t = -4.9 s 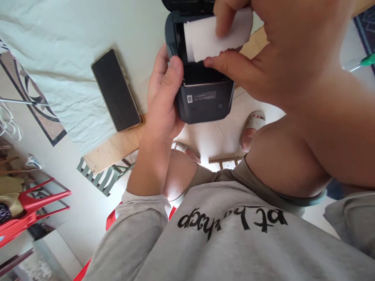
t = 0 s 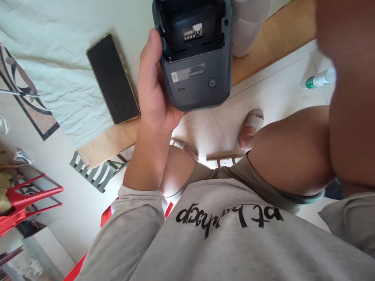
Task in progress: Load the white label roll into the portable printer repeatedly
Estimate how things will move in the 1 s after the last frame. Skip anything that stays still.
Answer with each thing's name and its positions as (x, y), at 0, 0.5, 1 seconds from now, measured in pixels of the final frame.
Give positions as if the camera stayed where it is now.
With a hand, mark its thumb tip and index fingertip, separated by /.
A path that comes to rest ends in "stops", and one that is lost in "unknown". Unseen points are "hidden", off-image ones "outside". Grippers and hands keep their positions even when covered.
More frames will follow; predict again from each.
dark portable label printer: (195, 51) (195, 46) (206, 58)
left hand: (151, 24)/(188, 25) (156, 21)/(193, 24) (189, 36)/(193, 33)

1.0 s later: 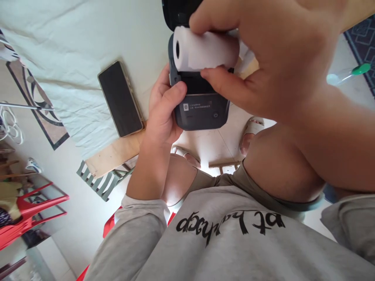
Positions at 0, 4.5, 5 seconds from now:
dark portable label printer: (200, 82) (180, 67) (187, 71)
white label roll with wide core: hidden (232, 38) (222, 39)
left hand: (183, 70)/(188, 62) (126, 58)/(177, 31) (139, 58)/(184, 56)
right hand: (199, 59)/(196, 30) (239, 33)/(243, 39) unknown

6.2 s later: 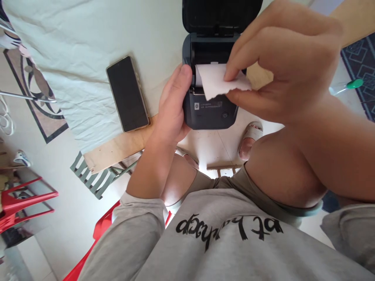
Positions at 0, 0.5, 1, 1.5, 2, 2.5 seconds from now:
white label roll with wide core: (216, 78) (219, 84) (213, 110) (211, 96) (208, 100) (223, 76)
left hand: (182, 48)/(209, 67) (203, 98)/(195, 46) (202, 78)/(205, 59) (176, 56)/(210, 62) (180, 58)/(200, 67) (198, 62)/(216, 61)
right hand: (225, 84)/(224, 78) (268, 12)/outside (218, 93)/(210, 31) (220, 67)/(222, 11) (217, 90)/(225, 28) (260, 16)/(246, 49)

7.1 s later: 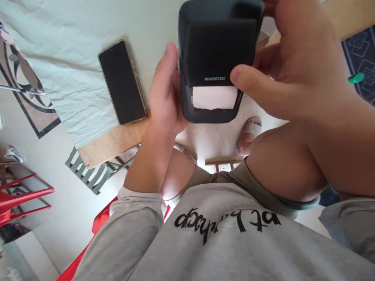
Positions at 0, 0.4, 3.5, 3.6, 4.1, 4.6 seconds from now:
white label roll with wide core: hidden hidden hidden (229, 21) (217, 62) (218, 68)
white label roll with narrow core: (214, 97) (213, 97) hidden outside outside hidden
right hand: (230, 75)/outside (221, 89)/(210, 14) unknown

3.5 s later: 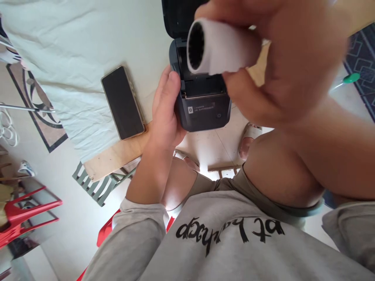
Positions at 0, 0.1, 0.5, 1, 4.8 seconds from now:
white label roll with wide core: hidden (211, 50) (206, 81) (206, 87) (239, 61)
left hand: (177, 60)/(191, 65) (178, 62)/(190, 63) (181, 63)/(190, 65) (203, 94)/(186, 62) (179, 59)/(199, 78)

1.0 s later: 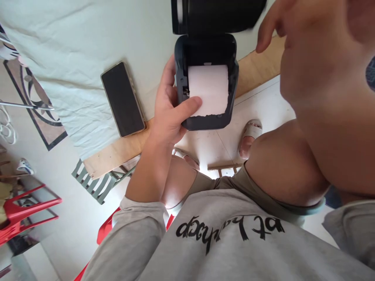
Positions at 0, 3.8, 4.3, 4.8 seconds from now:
white label roll with wide core: (208, 84) (242, 56) (242, 56) hidden
left hand: (205, 90)/(188, 57) (180, 54)/(201, 73) (185, 54)/(201, 69) (192, 61)/(198, 68)

